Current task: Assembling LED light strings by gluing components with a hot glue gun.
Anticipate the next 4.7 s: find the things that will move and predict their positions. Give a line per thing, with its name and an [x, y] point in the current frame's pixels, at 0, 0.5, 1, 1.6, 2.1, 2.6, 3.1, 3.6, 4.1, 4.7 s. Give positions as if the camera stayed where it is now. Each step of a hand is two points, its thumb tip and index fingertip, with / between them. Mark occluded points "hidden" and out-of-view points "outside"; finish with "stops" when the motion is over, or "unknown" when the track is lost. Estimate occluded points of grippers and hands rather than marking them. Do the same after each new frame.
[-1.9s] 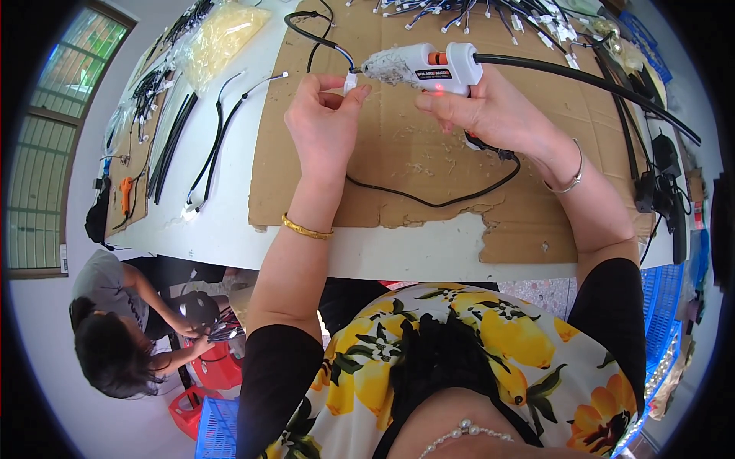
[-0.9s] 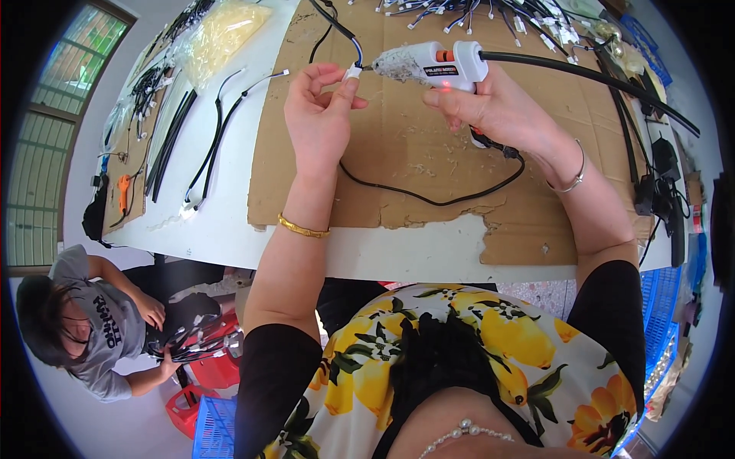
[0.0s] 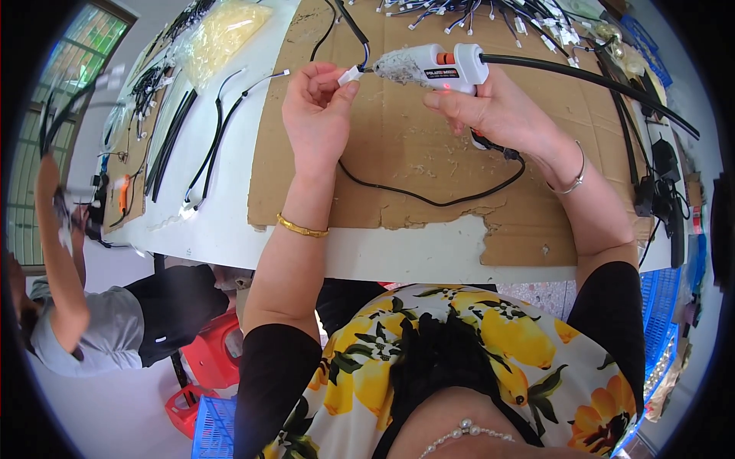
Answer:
white hot glue gun: [442, 68] [447, 68] [451, 63] stops
black cable with white connectors: [341, 9] [337, 10] [315, 13] [299, 30] [325, 8] [397, 42] stops
left hand: [354, 82]/[336, 68] [355, 82]/[335, 68] [354, 82]/[347, 71] [352, 83]/[358, 73] [342, 81]/[349, 72] [332, 76]/[345, 73] [341, 79]/[348, 72] [354, 85]/[350, 71] stops

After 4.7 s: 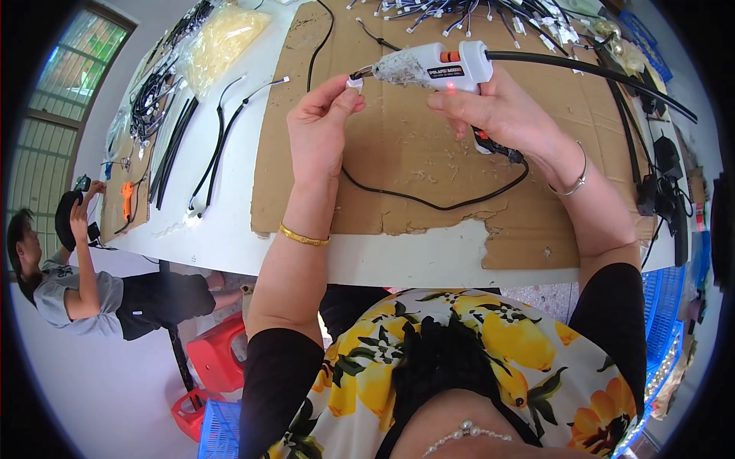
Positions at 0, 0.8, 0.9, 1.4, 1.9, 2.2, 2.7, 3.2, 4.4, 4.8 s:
left hand: [351, 91]/[350, 78] [357, 94]/[349, 81] [356, 94]/[347, 82] [360, 96]/[346, 88] [360, 97]/[340, 89] [360, 96]/[340, 89] [361, 98]/[342, 90] [357, 93]/[344, 83] [357, 93]/[355, 79] [356, 92]/[359, 78]

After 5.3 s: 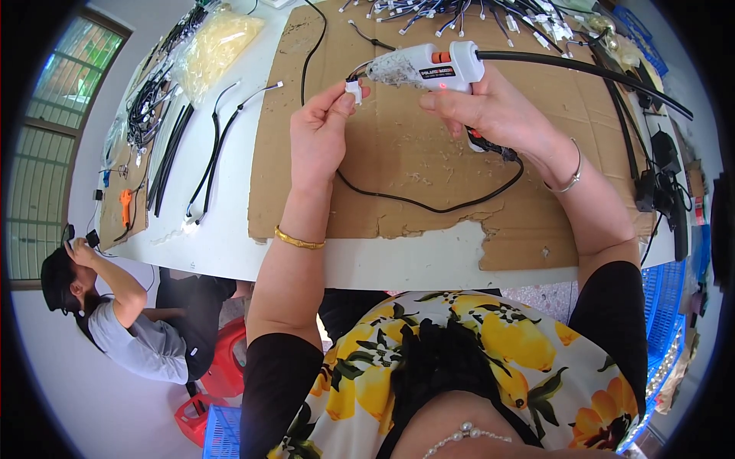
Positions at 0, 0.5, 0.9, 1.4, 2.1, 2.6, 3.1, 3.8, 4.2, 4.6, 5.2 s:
white hot glue gun: [438, 67] [446, 71] [446, 72] [449, 62] [469, 39] [456, 59] [452, 67] [429, 135] [354, 179] [339, 174] [338, 171]
black cable with white connectors: [389, 48] [389, 54] [383, 46] [365, 33] [298, 25] [280, 130] [297, 152] [323, 149] [333, 142] [327, 140] [321, 125]
left hand: [350, 95]/[357, 83] [350, 97]/[338, 89] [346, 94]/[327, 90] [331, 86]/[316, 85] [258, 80]/[253, 80] [233, 202]/[220, 200] [251, 221]/[238, 213] [279, 214]/[264, 208] [290, 213]/[274, 205] [292, 211]/[276, 205] [298, 209]/[279, 202]
right hand: [424, 104]/[430, 100] [433, 109]/[439, 107] [431, 112]/[432, 106] [439, 98]/[445, 99] [484, 71]/[444, 61] [468, 90]/[437, 83] [461, 97]/[435, 88] [435, 184]/[404, 156] [356, 221]/[340, 188] [347, 216]/[330, 187] [350, 214]/[339, 189]

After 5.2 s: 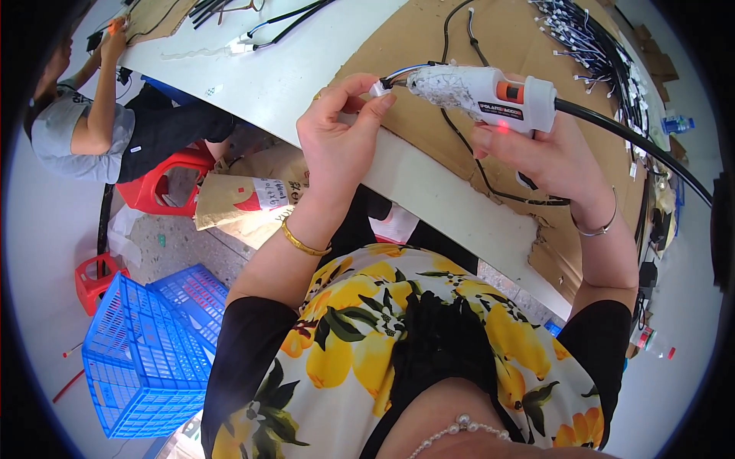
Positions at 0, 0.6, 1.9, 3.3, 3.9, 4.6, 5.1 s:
white hot glue gun: [494, 99] [492, 92] [492, 85] [518, 88] [511, 88] [533, 93] [578, 92]
black cable with white connectors: [478, 53] [471, 50] [460, 51] [456, 49] [457, 51] [453, 42] [424, 20]
left hand: [386, 101]/[371, 80] [387, 95]/[372, 80] [385, 92]/[372, 79] [394, 96]/[370, 80] [397, 98]/[370, 82] [393, 103]/[364, 76] [354, 80]/[316, 61]
right hand: [478, 141]/[473, 113] [477, 135]/[473, 109] [478, 132]/[468, 93] [500, 131]/[493, 107] [491, 132]/[478, 91] [511, 135]/[502, 100] [553, 121]/[532, 86]

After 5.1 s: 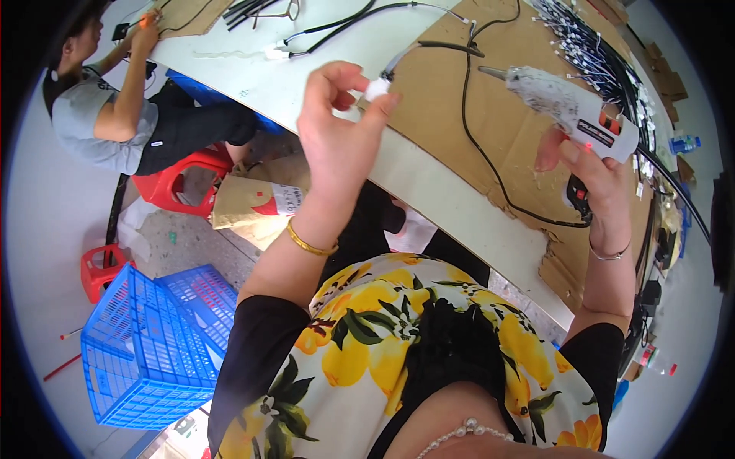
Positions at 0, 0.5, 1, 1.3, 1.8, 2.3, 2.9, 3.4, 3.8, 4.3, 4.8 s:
white hot glue gun: [587, 118] [591, 139] [589, 147] [585, 144] [576, 142] [574, 144] [573, 145] [573, 147] [573, 147] [595, 135] [618, 172]
black cable with white connectors: [454, 46] [386, 35] [389, 28] outside outside [381, 14] [367, 13] stops
left hand: [388, 96]/[354, 75] [280, 74]/[260, 66] [289, 57]/[267, 41] outside outside [319, 66]/[321, 37] [297, 73]/[293, 46] [264, 58]/[261, 47] [261, 12]/[264, 7] outside [592, 47]/[597, 44]
right hand: [564, 144]/[547, 112] [575, 160]/[561, 146] [577, 164]/[562, 156] [575, 165]/[560, 152] [561, 165]/[552, 151] [561, 165]/[547, 151] [564, 164]/[545, 149] [562, 165]/[545, 152] [563, 167]/[546, 155] [585, 155]/[574, 154] [608, 177]/[598, 170]

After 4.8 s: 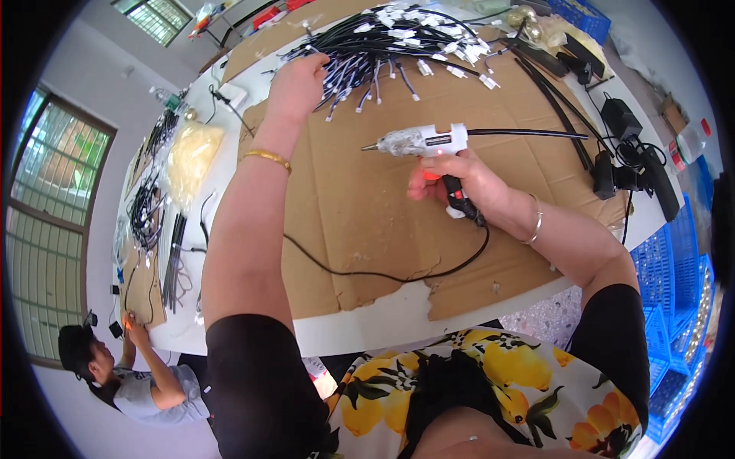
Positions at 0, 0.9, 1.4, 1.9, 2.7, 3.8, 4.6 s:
white hot glue gun: [432, 140] [419, 149] [429, 137] [425, 139] [439, 131] [402, 132] [412, 151]
black cable with white connectors: hidden [221, 53] [278, 170] [339, 160] [273, 166] [304, 141] [308, 136]
left hand: [320, 73]/[322, 62] [224, 5]/outside [264, 158]/[279, 146] [357, 227]/[333, 228] [324, 195]/[327, 183] [340, 205]/[340, 189] [349, 204]/[342, 189]
right hand: [426, 162]/[418, 166] [414, 169]/[407, 176] [421, 155]/[411, 163] [418, 156]/[406, 165] [444, 144]/[430, 143] [431, 154]/[423, 159] [426, 178]/[420, 193]

